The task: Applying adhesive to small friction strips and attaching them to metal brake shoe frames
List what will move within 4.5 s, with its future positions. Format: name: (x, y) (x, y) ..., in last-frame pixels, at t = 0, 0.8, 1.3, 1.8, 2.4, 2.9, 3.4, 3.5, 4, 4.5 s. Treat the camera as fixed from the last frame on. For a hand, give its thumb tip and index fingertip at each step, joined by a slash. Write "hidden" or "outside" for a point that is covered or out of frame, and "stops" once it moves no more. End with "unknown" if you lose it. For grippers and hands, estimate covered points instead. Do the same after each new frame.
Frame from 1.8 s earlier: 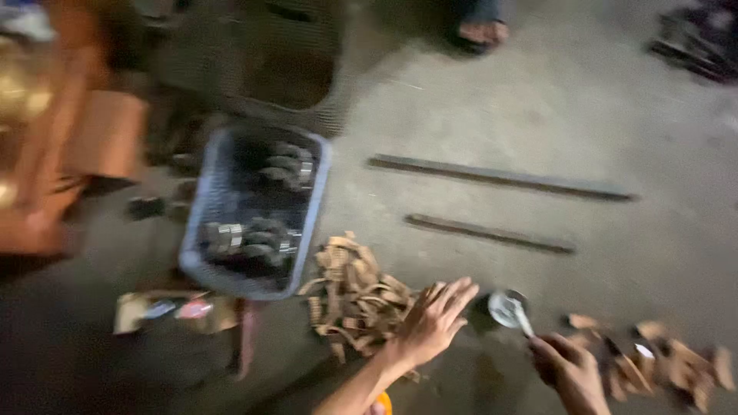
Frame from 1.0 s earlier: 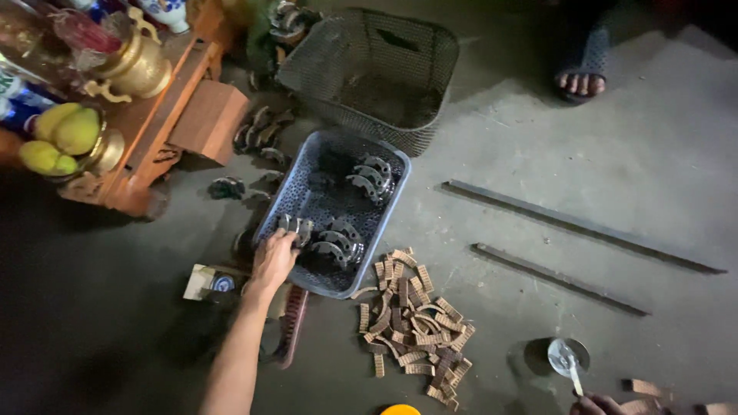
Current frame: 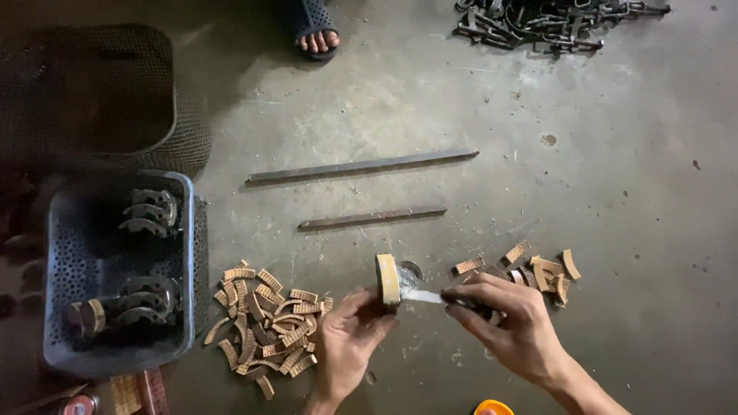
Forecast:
metal adhesive spatula: (432, 297) (427, 318) (429, 315) (440, 294) (430, 324) (430, 319) (438, 310) (439, 310) (454, 257) (498, 350)
curved metal brake shoe: (387, 280) (392, 294) (401, 302) (413, 321) (397, 297) (405, 309) (414, 331) (414, 331) (407, 287) (455, 142)
left hand: (396, 323)/(393, 301) (402, 339)/(396, 316) (405, 353)/(397, 329) (408, 361)/(406, 339) (403, 342)/(398, 318) (407, 349)/(403, 329) (403, 369)/(405, 343) (405, 369)/(402, 344) (398, 332)/(398, 307) (450, 164)/(439, 155)
right hand: (454, 316)/(444, 295) (447, 330)/(447, 323) (449, 327)/(447, 324) (460, 310)/(455, 310) (453, 339)/(456, 338) (448, 332)/(449, 331) (455, 320)/(463, 336) (456, 319)/(463, 334) (464, 280)/(469, 272) (503, 334)/(503, 332)

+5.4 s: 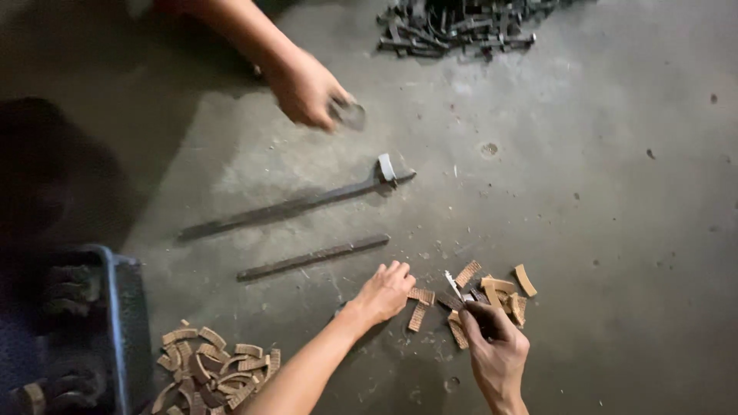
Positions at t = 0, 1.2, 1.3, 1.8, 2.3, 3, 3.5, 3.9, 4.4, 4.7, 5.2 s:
metal adhesive spatula: (457, 290) (328, 327) (332, 321) (373, 274) (315, 291) (321, 326) (344, 325) (333, 326) (401, 270) (411, 305) (386, 316)
tan friction strip: (420, 295) (282, 320) (285, 324) (276, 338) (290, 356) (277, 346) (270, 348) (280, 349) (299, 245) (327, 146) (330, 143)
left hand: (401, 289)/(404, 288) (310, 339)/(288, 336) (315, 343)/(290, 345) (299, 346)/(281, 324) (310, 344)/(300, 308) (305, 354)/(287, 342) (299, 356)/(281, 345) (306, 363)/(287, 353) (308, 265)/(297, 257) (326, 160)/(322, 152) (348, 336)/(330, 275)
right hand: (464, 315)/(468, 307) (344, 351)/(340, 348) (343, 339)/(345, 338) (385, 304)/(380, 302) (326, 324)/(322, 311) (335, 346)/(333, 360) (359, 342)/(356, 341) (345, 343)/(343, 346) (410, 293)/(401, 301) (423, 324)/(416, 333) (405, 328)/(405, 325)

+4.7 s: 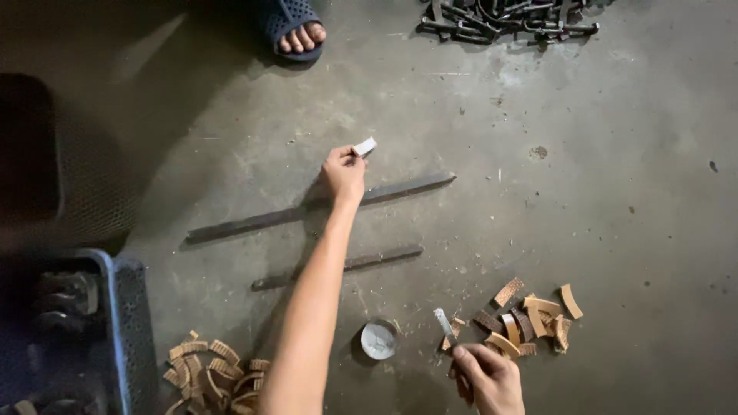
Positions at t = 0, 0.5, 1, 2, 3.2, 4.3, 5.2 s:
metal adhesive spatula: (446, 329) (424, 344) (404, 346) (398, 347) (398, 407) outside (459, 382)
curved metal brake shoe: outside outside outside outside (357, 385) outside outside
left hand: (358, 160)/(354, 151) (383, 365)/(364, 294) (381, 351)/(370, 305) outside outside/(366, 406) outside outside
right hand: (460, 351)/(451, 359) (446, 360)/(445, 356) (421, 346)/(430, 353) (422, 365)/(425, 352) outside outside outside/(463, 396)

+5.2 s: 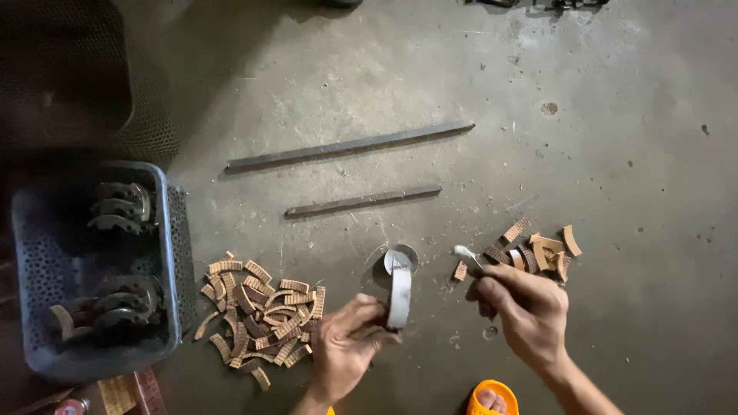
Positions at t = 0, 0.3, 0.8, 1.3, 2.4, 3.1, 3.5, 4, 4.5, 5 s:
metal adhesive spatula: (472, 261) (458, 273) (509, 278) (521, 255) (444, 241) (389, 244) (401, 255) (457, 210) (395, 208) (394, 241)
curved metal brake shoe: (399, 297) (398, 207) (441, 110) (448, 115) stops
brown friction strip: (497, 255) (497, 255) (497, 255) (497, 255) (400, 220) (384, 233) (384, 235) (386, 247) (392, 260) (380, 233)
left hand: (398, 338)/(396, 321) (386, 238)/(385, 218) (442, 131)/(431, 126) (461, 174)/(460, 176) (386, 246)/(390, 223) (390, 262)/(370, 250) (386, 269)/(368, 260) (378, 267)/(368, 243) (385, 275)/(372, 230) (384, 266)/(367, 255)
right hand: (479, 287)/(474, 272) (464, 296)/(461, 283) (515, 296)/(508, 290) (525, 279)/(523, 270) (457, 263)/(450, 255) (404, 260)/(400, 277) (414, 272)/(410, 267) (466, 236)/(462, 226) (408, 243)/(401, 228) (411, 257)/(401, 260)

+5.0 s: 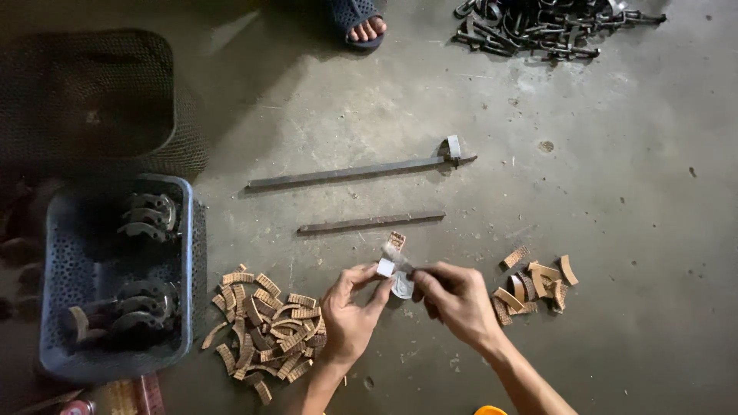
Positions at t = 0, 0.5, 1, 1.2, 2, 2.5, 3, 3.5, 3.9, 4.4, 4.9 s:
metal adhesive spatula: (402, 262) (409, 269) (460, 241) (456, 288) (531, 285) (555, 282) (554, 290) (439, 261) (425, 257) (438, 249) (397, 253)
brown friction strip: (390, 254) (391, 260) (385, 223) (383, 147) (411, 109) stops
tan friction strip: (514, 257) (514, 257) (514, 257) (514, 257) (514, 257) (514, 257) (516, 248) (408, 245) (402, 253) (410, 262) (400, 296)
left hand: (392, 286)/(376, 275) (390, 288)/(373, 285) (379, 244)/(373, 228) (374, 155)/(372, 143) (497, 246)/(490, 239) (498, 242)/(500, 242) (489, 245)/(501, 239) (408, 270)/(396, 255) (404, 282)/(389, 271) (409, 288)/(395, 277) (400, 276)/(410, 255)
right hand: (418, 278)/(409, 281) (422, 284)/(419, 279) (471, 260)/(465, 261) (466, 308)/(464, 304) (537, 304)/(531, 300) (561, 301)/(551, 297) (561, 311)/(552, 307) (454, 281)/(443, 286) (441, 278)/(435, 283) (451, 273)/(446, 267) (413, 283)/(406, 274)

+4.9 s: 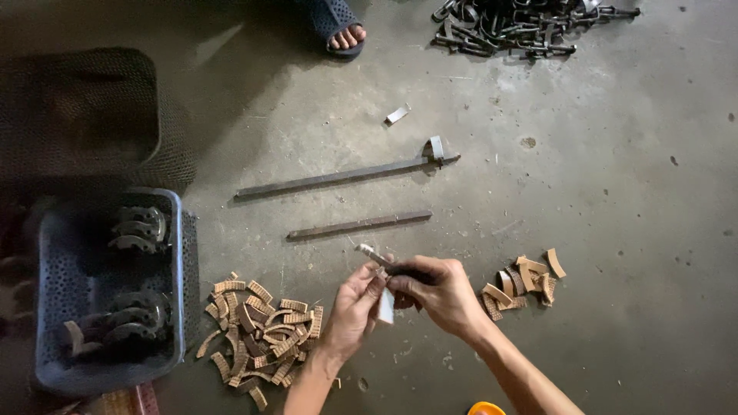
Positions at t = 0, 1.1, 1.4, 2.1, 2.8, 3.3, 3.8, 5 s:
metal adhesive spatula: (377, 257) (395, 271) (414, 243) (436, 281) (430, 276) (416, 285) (430, 275) (417, 313)
curved metal brake shoe: (75, 337) (75, 337) (75, 337) (54, 351) (35, 364) (29, 345) (329, 281) (392, 303)
tan friction strip: (385, 300) (379, 260) (379, 261) (401, 127) (415, 117) stops
left hand: (382, 280)/(392, 258) (380, 285)/(364, 278) (379, 283)/(367, 271) (395, 129)/(387, 117) (10, 371)/outside (28, 373)/(13, 364) (337, 321)/(330, 300) (401, 351)/(392, 328)
right hand: (394, 287)/(387, 278) (408, 287)/(405, 284) (426, 262)/(420, 262) (445, 299)/(442, 300) (431, 291)/(432, 291) (426, 307)/(430, 285) (450, 291)/(446, 302) (439, 324)/(440, 325)

